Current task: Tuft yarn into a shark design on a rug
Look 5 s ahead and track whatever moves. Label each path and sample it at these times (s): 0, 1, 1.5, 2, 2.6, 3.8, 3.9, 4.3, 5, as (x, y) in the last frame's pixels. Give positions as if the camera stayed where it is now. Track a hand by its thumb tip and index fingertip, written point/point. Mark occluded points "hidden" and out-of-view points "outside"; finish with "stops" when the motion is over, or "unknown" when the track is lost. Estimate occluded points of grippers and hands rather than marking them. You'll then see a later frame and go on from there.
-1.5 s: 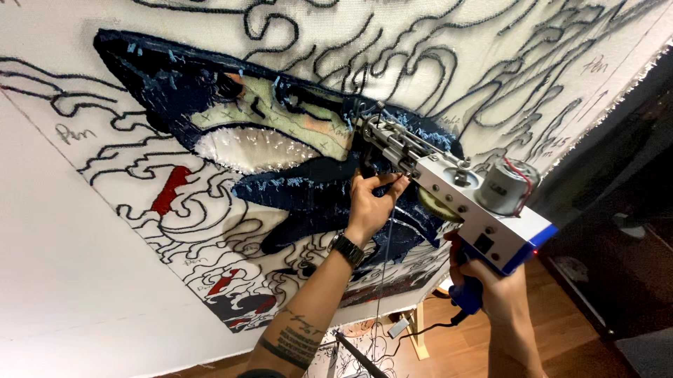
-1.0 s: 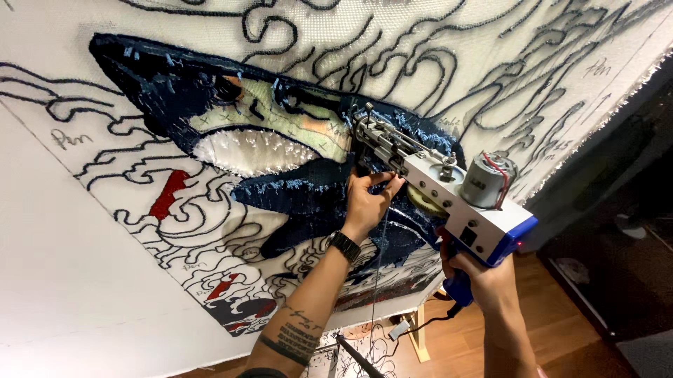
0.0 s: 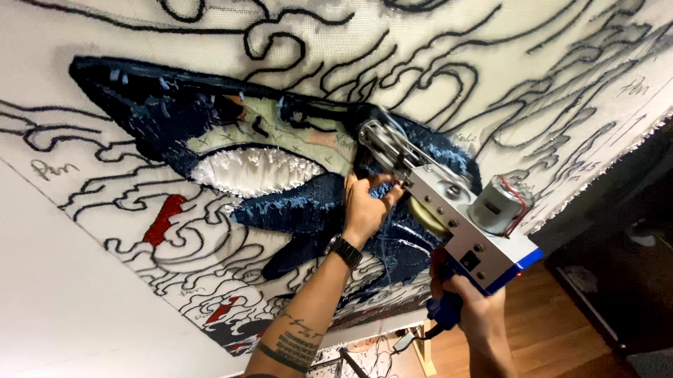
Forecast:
white and blue tufting gun: (454, 212) (503, 249) (546, 292) (532, 267) (490, 236) (444, 215) (445, 212) (450, 195) (507, 261)
left hand: (401, 188)/(393, 186) (428, 213)/(423, 208) (462, 250)/(456, 243) (447, 229)/(439, 228) (425, 211)/(421, 212) (394, 191)/(391, 187) (392, 190)/(392, 185) (393, 177)/(395, 170) (430, 215)/(426, 211)
right hand: (445, 280)/(441, 262) (502, 331)/(481, 288) outside/(520, 332) (533, 367)/(517, 319) (501, 312)/(488, 277) (434, 279)/(435, 270) (435, 276)/(437, 266) (445, 264)/(448, 262) (489, 327)/(473, 296)

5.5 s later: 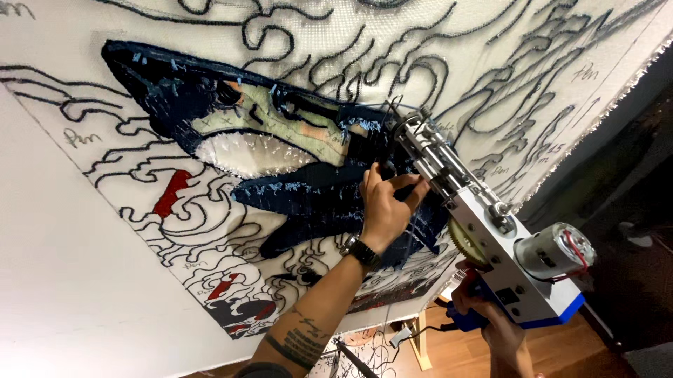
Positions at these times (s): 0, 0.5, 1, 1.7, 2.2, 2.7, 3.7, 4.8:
white and blue tufting gun: (491, 233) (509, 242) (491, 245) (524, 259) (496, 262) (484, 267) (477, 254) (477, 218)
left hand: (426, 185)/(423, 185) (441, 191)/(435, 186) (424, 205)/(418, 201) (361, 120)/(359, 100) (364, 142)/(350, 103) (343, 109)/(341, 110) (343, 183)/(349, 185) (401, 222)/(395, 205)
right hand: (486, 284)/(463, 268) (479, 309)/(478, 294) (474, 302)/(470, 275) (508, 323)/(513, 294) (492, 324)/(495, 311) (483, 326)/(483, 308) (480, 322)/(476, 301) (488, 291)/(464, 258)

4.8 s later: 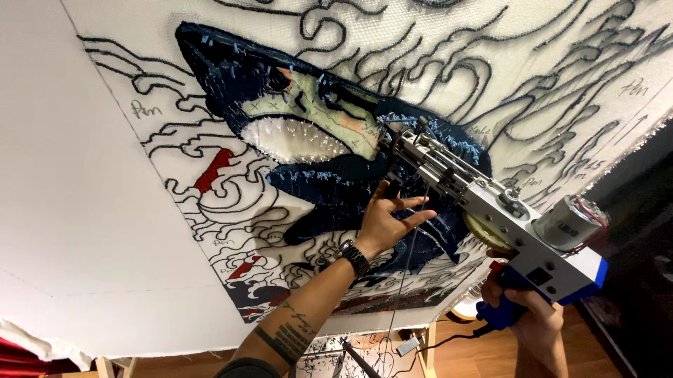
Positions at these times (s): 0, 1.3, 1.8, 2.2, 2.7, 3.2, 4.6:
white and blue tufting gun: (507, 217) (466, 163) (432, 176) (444, 161) (427, 160) (428, 156) (399, 147)
left hand: (429, 214)/(424, 200) (398, 164)/(386, 161) (374, 152)/(366, 159) (376, 153)/(369, 155) (372, 154)/(364, 148) (374, 150)/(362, 151) (347, 135)/(336, 144)
right hand: (512, 290)/(490, 257) (452, 212)/(457, 214) (456, 237)/(464, 191) (433, 209)/(436, 224) (454, 221)/(469, 203) (461, 213)/(469, 195) (427, 203)/(438, 187)

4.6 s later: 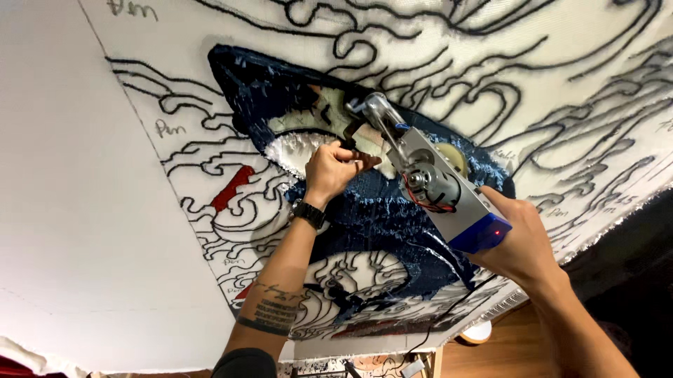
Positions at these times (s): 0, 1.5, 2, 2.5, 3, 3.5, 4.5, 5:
white and blue tufting gun: (431, 176) (544, 233) (530, 217) (505, 212) (457, 198) (461, 188) (439, 179) (427, 178)
left hand: (375, 161)/(361, 169) (453, 212)/(445, 208) (458, 217)/(450, 213) (460, 212)/(446, 202) (420, 196)/(414, 188) (420, 183)/(407, 167) (399, 170)/(391, 151) (361, 150)/(366, 149)
right hand: (461, 238)/(475, 222) (541, 301)/(532, 272) (541, 290)/(544, 284) (525, 278)/(544, 280) (493, 272)/(496, 230) (490, 256)/(494, 238) (482, 244)/(474, 209) (463, 238)/(461, 191)

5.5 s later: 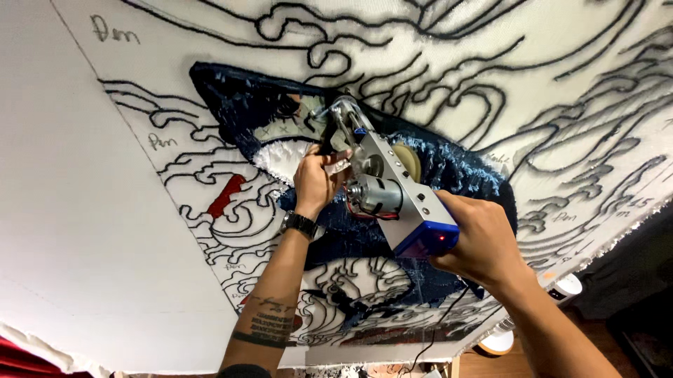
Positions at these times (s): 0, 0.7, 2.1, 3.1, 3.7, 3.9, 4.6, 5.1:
white and blue tufting gun: (389, 181) (420, 201) (505, 225) (442, 202) (439, 199) (432, 198) (419, 194) (512, 226)
left hand: (345, 168)/(346, 157) (374, 181)/(365, 174) (439, 217)/(435, 207) (400, 197)/(392, 193) (402, 190)/(390, 178) (398, 184)/(385, 169) (388, 180)/(380, 159) (448, 207)/(442, 205)
right hand: (433, 249)/(424, 201) (447, 261)/(458, 251) (511, 296)/(511, 281) (464, 272)/(469, 242) (446, 261)/(461, 245) (447, 268)/(454, 264) (458, 265)/(460, 237) (500, 286)/(508, 275)

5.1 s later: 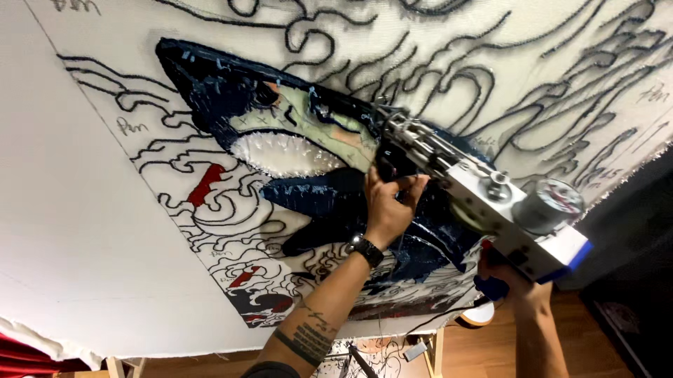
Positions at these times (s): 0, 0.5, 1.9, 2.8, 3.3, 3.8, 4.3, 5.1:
white and blue tufting gun: (491, 202) (511, 216) (438, 180) (421, 173) (430, 181) (517, 220) (515, 218) (480, 229)
left hand: (430, 185)/(423, 183) (438, 198)/(433, 196) (399, 173)/(387, 160) (387, 163)/(377, 146) (385, 151)/(376, 149) (435, 180)/(432, 186) (423, 181)/(421, 181) (296, 126)/(261, 93)
right hand: (479, 260)/(487, 249) (504, 282)/(501, 253) (420, 247)/(441, 232) (451, 241)/(449, 215) (451, 238)/(456, 231) (512, 289)/(497, 251) (504, 291)/(499, 254) (485, 287)/(465, 256)

